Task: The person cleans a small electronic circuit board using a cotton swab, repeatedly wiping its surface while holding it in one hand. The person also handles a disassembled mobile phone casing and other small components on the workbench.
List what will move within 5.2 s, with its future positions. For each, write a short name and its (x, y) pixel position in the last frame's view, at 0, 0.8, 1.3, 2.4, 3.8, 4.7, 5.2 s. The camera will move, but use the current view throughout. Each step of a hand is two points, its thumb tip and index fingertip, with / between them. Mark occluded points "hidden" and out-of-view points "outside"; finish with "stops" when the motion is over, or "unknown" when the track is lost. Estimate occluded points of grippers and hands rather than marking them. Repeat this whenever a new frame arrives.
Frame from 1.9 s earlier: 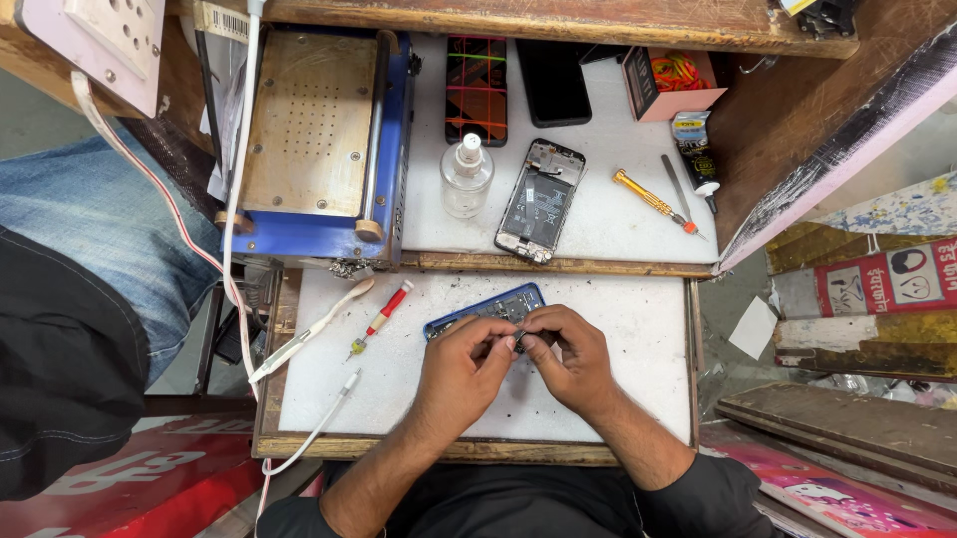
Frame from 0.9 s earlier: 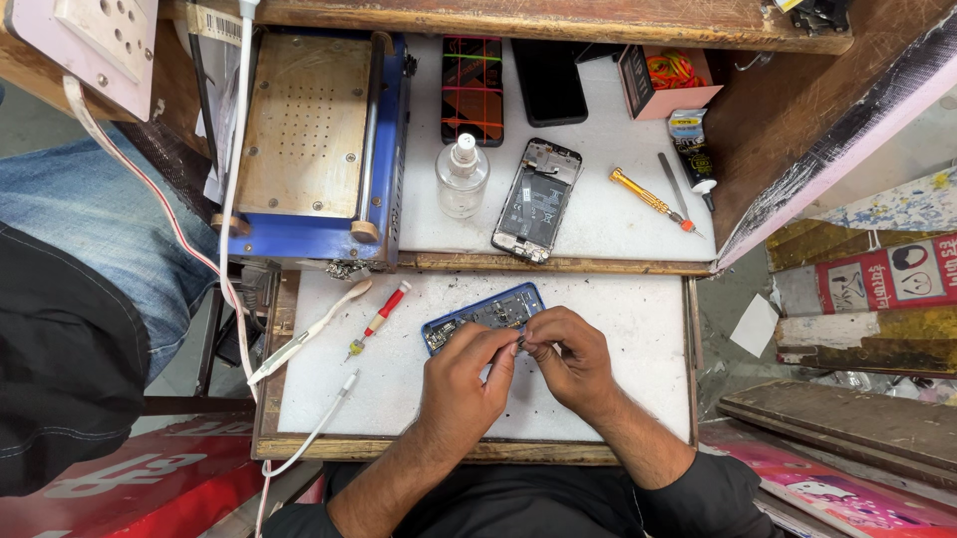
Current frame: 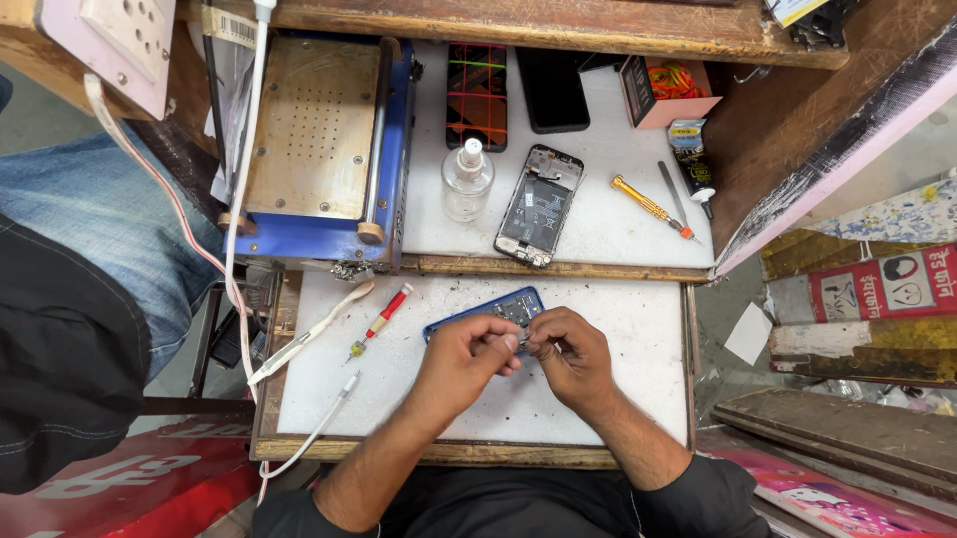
right hand: (530, 341)/(535, 339) (534, 334)/(535, 330) (532, 330)/(532, 325) (533, 330)/(533, 330) (535, 328)/(534, 319) stops

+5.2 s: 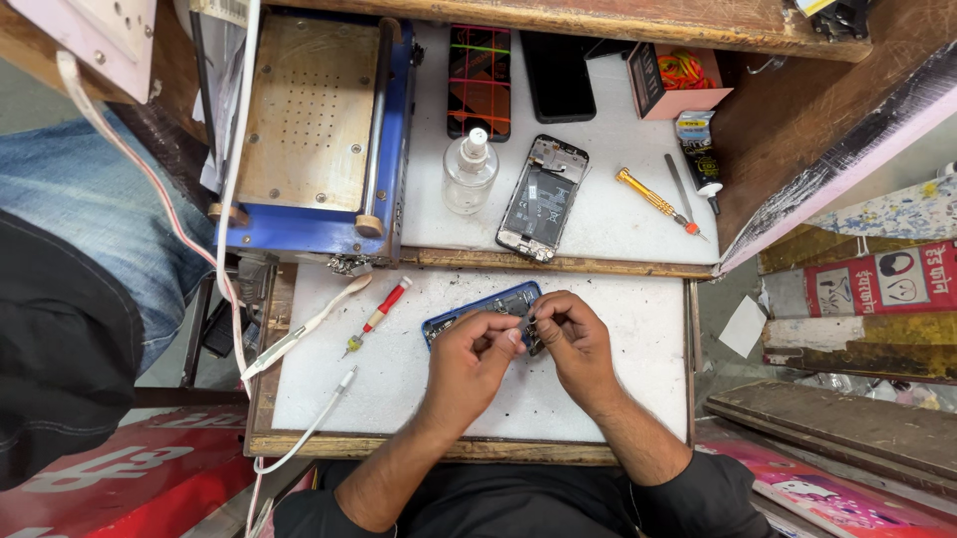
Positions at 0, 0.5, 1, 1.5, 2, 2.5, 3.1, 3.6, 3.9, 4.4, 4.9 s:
small phone circuit board: (532, 333) (529, 331) (532, 330) (535, 333) (531, 335) (526, 321) (530, 323) (544, 321) (533, 335) (538, 307) (532, 308)
left hand: (515, 334)/(519, 324) (517, 333)/(515, 317) (518, 339)/(519, 319) (521, 339)/(527, 326) (515, 341)/(524, 327) (518, 338)/(511, 328) (512, 335)/(506, 315) (519, 329)/(513, 318) (507, 341)/(510, 334) (517, 340)/(519, 334) (496, 345)/(499, 340)
right hand: (540, 321)/(539, 318) (537, 323)/(539, 315) (539, 325)/(540, 321) (544, 328)/(546, 326) (541, 328)/(541, 323) (534, 325)/(537, 313) (520, 336)/(534, 295) (533, 328)/(542, 300) (544, 331)/(537, 316) (529, 340)/(537, 326) (528, 340)/(532, 337)

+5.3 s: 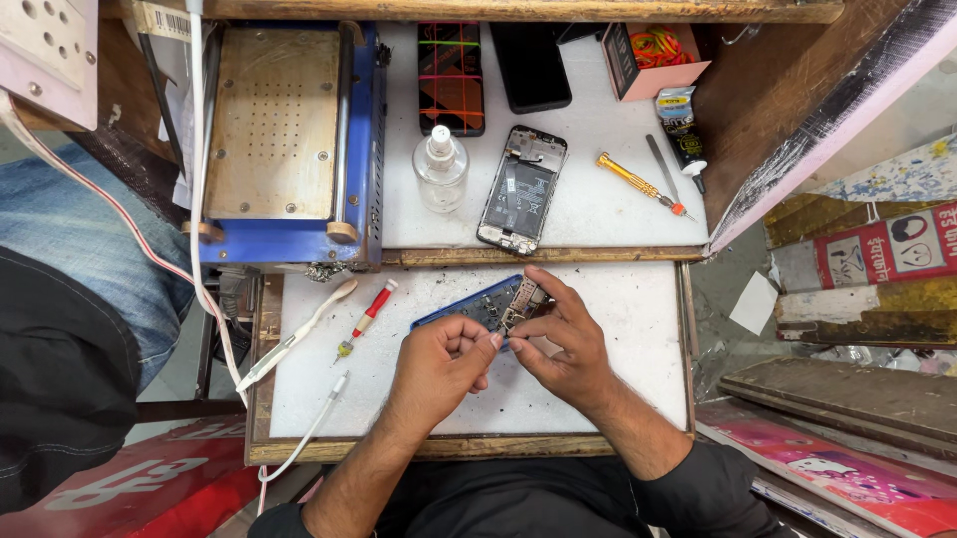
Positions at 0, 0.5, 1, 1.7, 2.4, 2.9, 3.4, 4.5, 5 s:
small phone circuit board: (522, 305) (528, 304) (530, 313) (533, 314) (536, 320) stops
left hand: (497, 340)/(491, 349) (496, 336)/(493, 347) (493, 335)/(494, 347) (495, 337)/(495, 349) (507, 344)/(500, 342) (512, 351)/(501, 342) stops
right hand: (510, 342)/(518, 335) (510, 344)/(517, 333) (524, 333)/(541, 294) (529, 331)/(540, 289) (525, 334)/(532, 297) stops

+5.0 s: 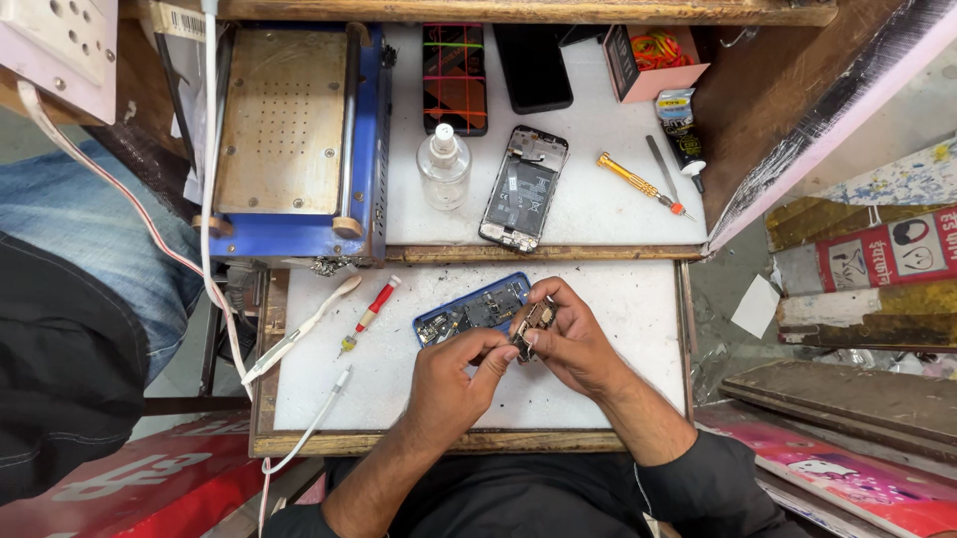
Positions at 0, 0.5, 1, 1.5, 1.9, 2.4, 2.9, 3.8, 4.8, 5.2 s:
small phone circuit board: (534, 323) (530, 323) (528, 324) (513, 340) (511, 347) (487, 313) (497, 316) (493, 317) (506, 315) (539, 306)
small grey metal blade: hidden hidden hidden (380, 357) (380, 357) (380, 357) (380, 357) (380, 357) (380, 357) (415, 353)
left hand: (511, 352)/(506, 348) (420, 335)/(422, 327) (388, 348)/(387, 329) (500, 345)/(511, 331) (500, 355)/(508, 320) (487, 318)/(485, 281) (503, 329)/(505, 287) (498, 330)/(496, 292) (499, 331)/(501, 280) (439, 314)/(428, 292)
right hand: (529, 332)/(532, 299) (533, 323)/(525, 292) (531, 328)/(527, 284) (519, 347)/(527, 274) (523, 350)/(535, 264) (502, 343)/(502, 330) (514, 340)/(517, 336) (508, 337)/(507, 331) (529, 320)/(526, 265) (547, 297)/(538, 277)

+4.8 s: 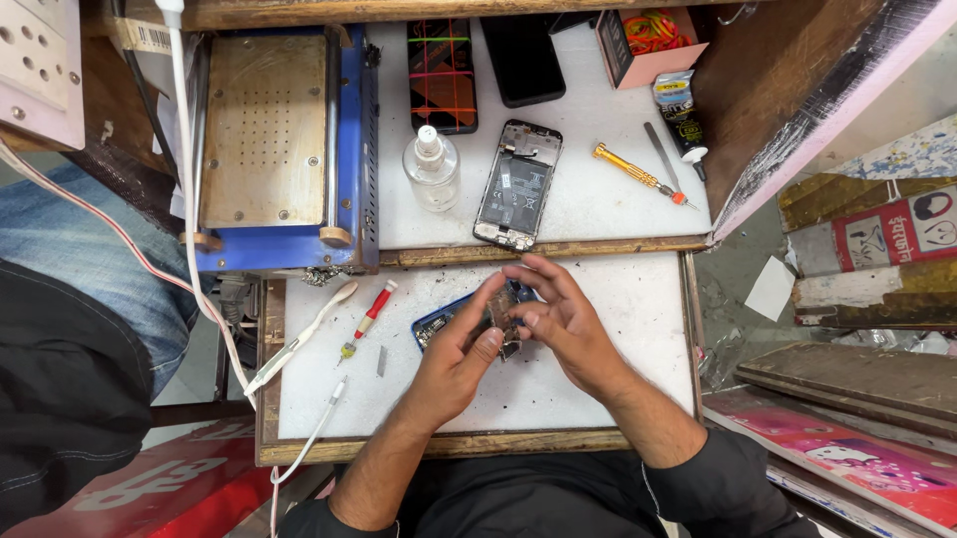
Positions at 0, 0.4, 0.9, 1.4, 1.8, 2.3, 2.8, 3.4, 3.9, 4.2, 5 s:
small phone circuit board: (505, 314) (541, 304) (536, 312) (534, 315) (533, 316) (532, 317) (531, 317) (534, 314) (536, 318) stops
small grey metal blade: (381, 360) (415, 356) (460, 350) (511, 343) (512, 341) (510, 338) (510, 338) hidden hidden hidden hidden
left hand: (499, 331)/(500, 278) (438, 315)/(426, 292) (393, 360)/(385, 356) (505, 350)/(507, 337) (508, 351)/(509, 338) (504, 346)/(507, 334) (503, 347)/(506, 335) (504, 341)/(505, 328) (507, 343)/(507, 330) (512, 345)/(510, 333) (521, 346)/(519, 334)
right hand: (529, 319)/(526, 262) (547, 294)/(539, 273) (541, 312)/(532, 276) (537, 317)/(529, 291) (535, 317)/(532, 293) stops

